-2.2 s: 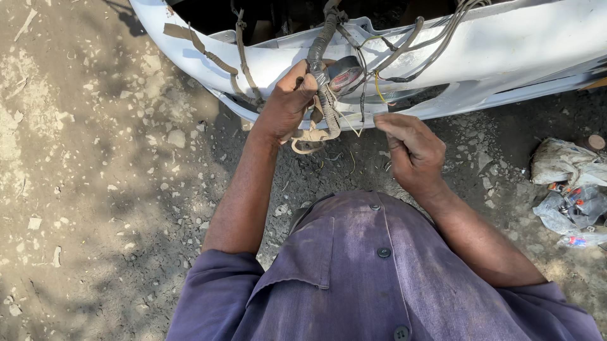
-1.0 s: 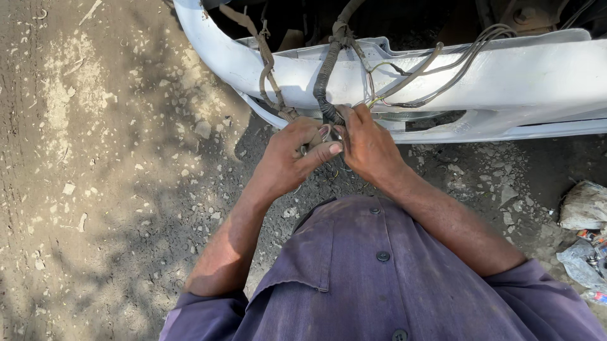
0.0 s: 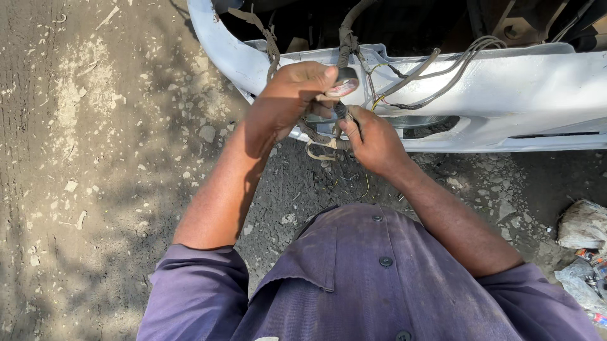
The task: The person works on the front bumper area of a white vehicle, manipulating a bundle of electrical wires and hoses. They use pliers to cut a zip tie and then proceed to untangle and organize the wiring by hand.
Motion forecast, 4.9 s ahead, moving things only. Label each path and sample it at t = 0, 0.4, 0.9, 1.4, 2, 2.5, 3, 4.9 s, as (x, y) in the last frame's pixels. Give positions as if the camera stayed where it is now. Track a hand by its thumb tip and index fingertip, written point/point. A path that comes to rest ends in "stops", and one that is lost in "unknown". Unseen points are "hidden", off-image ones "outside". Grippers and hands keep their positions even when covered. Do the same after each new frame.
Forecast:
wrapped wiring harness: (341, 102) (342, 87) (342, 108) (343, 92) (343, 102) (337, 85) stops
black electrical tape roll: (342, 82) (355, 104) (365, 83) (336, 122) (366, 102) hidden hidden hidden
left hand: (330, 74)/(336, 88) (353, 88)/(352, 106) (363, 90)/(356, 84) (355, 98)/(342, 121) (365, 96)/(338, 81) (345, 93)/(326, 125) (347, 100)/(334, 120) (303, 108)/(275, 100)
right hand: (342, 120)/(343, 107) (344, 124)/(342, 130) (340, 125)/(346, 116) (352, 117)/(345, 127) (341, 131)/(343, 115) (354, 118)/(346, 138) (342, 117)/(337, 124) outside

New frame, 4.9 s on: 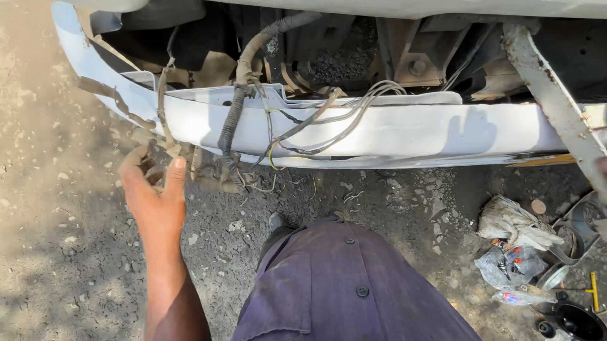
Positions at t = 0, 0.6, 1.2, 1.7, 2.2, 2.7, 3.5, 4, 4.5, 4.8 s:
wrapped wiring harness: (230, 128) (224, 75) (232, 55) (261, 60) (272, 69) (273, 75) (265, 67) (233, 72) (218, 85) (213, 87)
left hand: (186, 158)/(154, 147) (231, 118)/(214, 89) (210, 84)/(210, 49) (247, 48)/(249, 36) (251, 64)/(258, 63) (254, 63)/(257, 67) (259, 70)/(259, 36) (331, 78)/(306, 73) (184, 105)/(139, 99) (183, 128)/(112, 113)
right hand: (495, 185)/(515, 150) (329, 83)/(330, 57) (298, 80)/(291, 62) (347, 99)/(332, 103) (333, 102)/(319, 116) (331, 107)/(314, 121) (337, 116)/(331, 117) (331, 110)/(322, 112) (337, 108)/(316, 105) (335, 106)/(317, 107)

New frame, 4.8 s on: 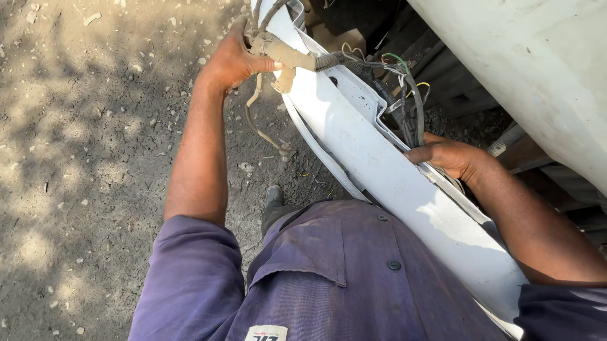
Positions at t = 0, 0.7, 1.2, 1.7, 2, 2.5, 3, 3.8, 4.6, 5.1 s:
wrapped wiring harness: (332, 61) (358, 43) (384, 36) (376, 56) (394, 64) (396, 55) (396, 49) (397, 53) (395, 47) (400, 61)
left hand: (282, 69)/(247, 13) (310, 17)/outside (328, 7)/outside (356, 65)/(377, 47) (373, 60)/(390, 44) (383, 25)/(400, 6) (389, 12)/(389, 16) (382, 27)/(390, 4) (370, 42)/outside (389, 20)/outside
right hand: (406, 160)/(391, 147) (405, 148)/(404, 132) (404, 142)/(411, 129) (393, 124)/(401, 95) (396, 112)/(415, 65) (403, 100)/(421, 70) (400, 106)/(434, 53) (420, 98)/(452, 64) (409, 104)/(452, 64) (413, 111)/(453, 69)

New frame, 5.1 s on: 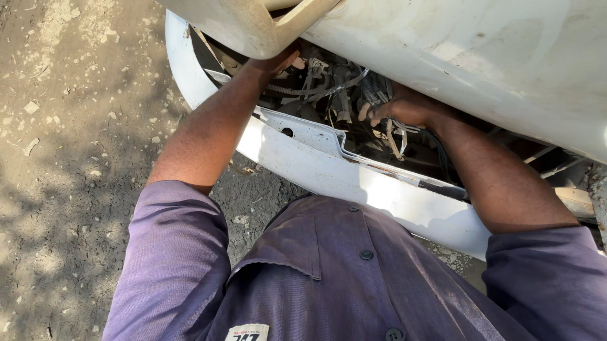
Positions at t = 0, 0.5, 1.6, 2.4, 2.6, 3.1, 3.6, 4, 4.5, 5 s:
wrapped wiring harness: (337, 81) (338, 81) (344, 95) (339, 110) (340, 107) (335, 101) (327, 108) (328, 114) (352, 121) (350, 121)
left hand: (310, 49)/(305, 10) (310, 48)/(312, 17) (344, 57)/(346, 41) (338, 116)/(323, 87) (321, 120)/(331, 87) (324, 83)/(338, 77) (306, 112)/(327, 94) (324, 128)/(314, 106) (332, 114)/(324, 110) (329, 111)/(325, 110)
right hand: (369, 120)/(385, 68) (370, 108)/(394, 65) (378, 123)/(367, 74) (372, 129)/(356, 78) (373, 120)/(345, 70) (346, 126)/(354, 91) (357, 131)/(345, 102) (343, 134)/(341, 109) (380, 145)/(367, 124) (378, 156)/(379, 111)

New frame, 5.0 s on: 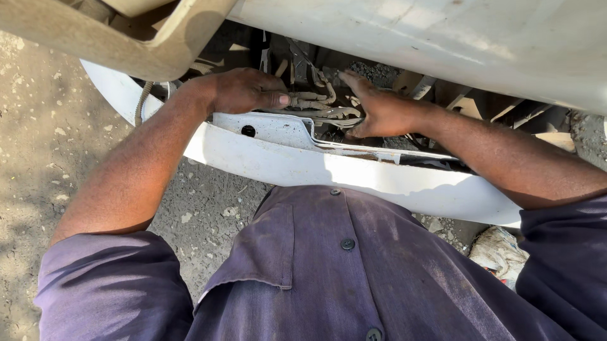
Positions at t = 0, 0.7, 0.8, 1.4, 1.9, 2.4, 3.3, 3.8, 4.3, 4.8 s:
wrapped wiring harness: (315, 104) (314, 98) (314, 100) (315, 100) (315, 111) (317, 114) (319, 104) (331, 102) (345, 91) (358, 96)
left hand: (288, 101)/(285, 97) (289, 90)/(281, 84) (290, 88)/(283, 85) (291, 86)/(282, 78) (288, 90)/(283, 85) (297, 112)/(286, 90) (299, 92)/(269, 108) (306, 91)/(266, 115) (312, 86)/(275, 106) (321, 95)/(291, 87)
right hand: (353, 136)/(344, 86) (353, 128)/(341, 93) (352, 124)/(337, 90) (357, 129)/(342, 103) (354, 156)/(354, 114) (345, 151)/(354, 114) (336, 127)/(342, 130) (341, 144)/(354, 111) (344, 139)/(357, 98) (332, 132)/(348, 93)

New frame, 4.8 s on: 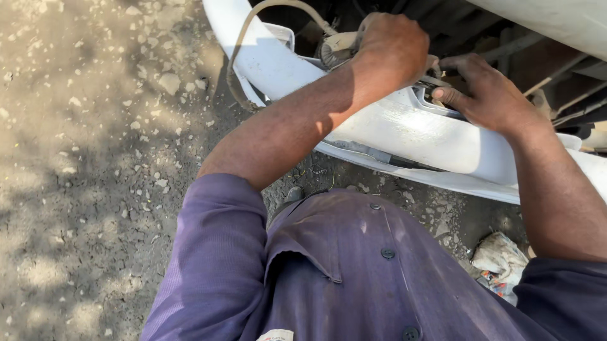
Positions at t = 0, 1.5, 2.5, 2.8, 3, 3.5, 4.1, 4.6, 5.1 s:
wrapped wiring harness: (425, 81) (394, 53) (394, 53) hidden hidden hidden hidden hidden hidden
left hand: (432, 62)/(397, 54) outside outside outside outside outside outside outside outside
right hand: (435, 98)/(449, 65) outside outside outside outside outside outside outside outside

